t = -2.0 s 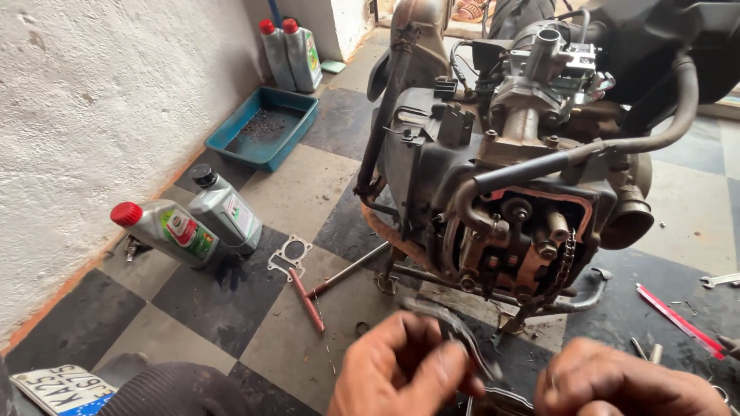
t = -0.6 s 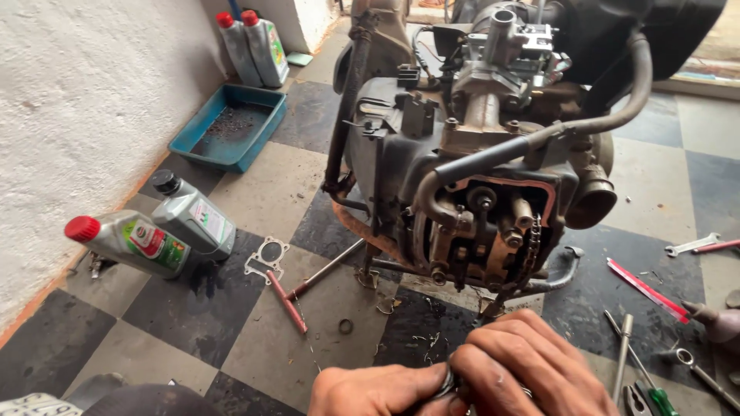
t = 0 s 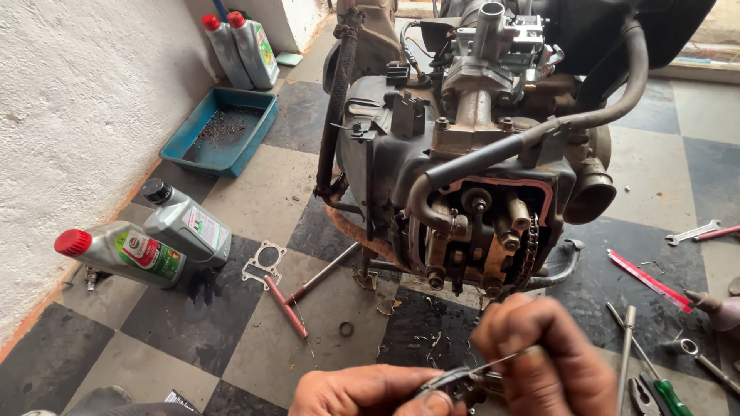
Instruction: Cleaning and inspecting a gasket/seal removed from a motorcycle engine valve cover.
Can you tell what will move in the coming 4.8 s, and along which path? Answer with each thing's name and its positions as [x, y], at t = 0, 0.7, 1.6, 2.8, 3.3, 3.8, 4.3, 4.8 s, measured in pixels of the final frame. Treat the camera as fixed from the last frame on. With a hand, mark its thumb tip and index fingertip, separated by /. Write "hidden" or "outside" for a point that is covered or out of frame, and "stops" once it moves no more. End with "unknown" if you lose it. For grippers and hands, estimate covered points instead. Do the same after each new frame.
black rubber gasket: [449, 380] [431, 370] [440, 362] [431, 376] [416, 404] [432, 405] [447, 389] [442, 378]
thin strand of old sealant: [495, 362] hidden [493, 350] hidden hidden hidden [496, 371] [528, 365]
left hand: [438, 398]/[442, 381] [429, 379]/[431, 368] [417, 356]/[412, 362] [407, 374]/[397, 380] [435, 405]/[402, 312] [448, 402]/[376, 311] [433, 387]/[365, 289] [418, 374]/[375, 291]
right hand: [511, 349]/[511, 352] [476, 390]/[497, 351] [526, 344]/[563, 343] [463, 374]/[462, 358] outside/[452, 380] outside/[454, 372] [518, 359]/[515, 350] [633, 318]/[622, 318]

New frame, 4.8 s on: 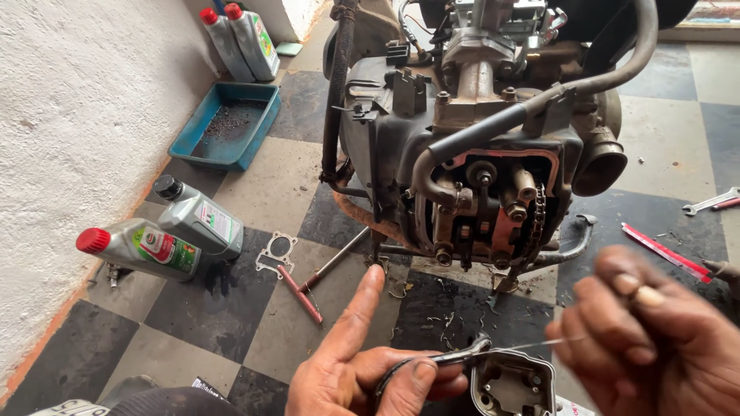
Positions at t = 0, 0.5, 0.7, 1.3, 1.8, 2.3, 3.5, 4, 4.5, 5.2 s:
black rubber gasket: [445, 359] [432, 345] [415, 331] [444, 376] [417, 377] [435, 385] [430, 341] [429, 338] [462, 323] [418, 386]
left hand: [420, 355]/[377, 278] [390, 347]/[357, 281] [367, 336]/[334, 273] [410, 368]/[396, 298] [438, 382]/[404, 288] [457, 387]/[427, 296] [394, 342]/[395, 321] [368, 336]/[375, 319] [447, 396]/[439, 388] [479, 408]/[456, 366]

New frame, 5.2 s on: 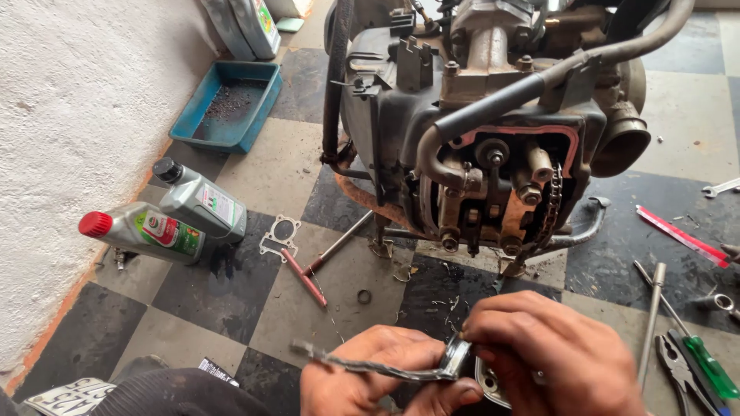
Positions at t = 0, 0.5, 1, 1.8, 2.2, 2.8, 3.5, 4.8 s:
black rubber gasket: [410, 372] [401, 371] [428, 308] [490, 322] [477, 331] [468, 336] [528, 353] [482, 331]
left hand: [473, 395]/[450, 353] [456, 382]/[446, 348] [457, 342]/[454, 349] [466, 407]/[493, 379] unknown
right hand: [485, 334]/[480, 319] [507, 359]/[493, 356] [508, 409]/[496, 375] [551, 411]/[531, 385] [614, 392]/[599, 375] [551, 400]/[549, 379] outside/[585, 391] outside/[553, 379]

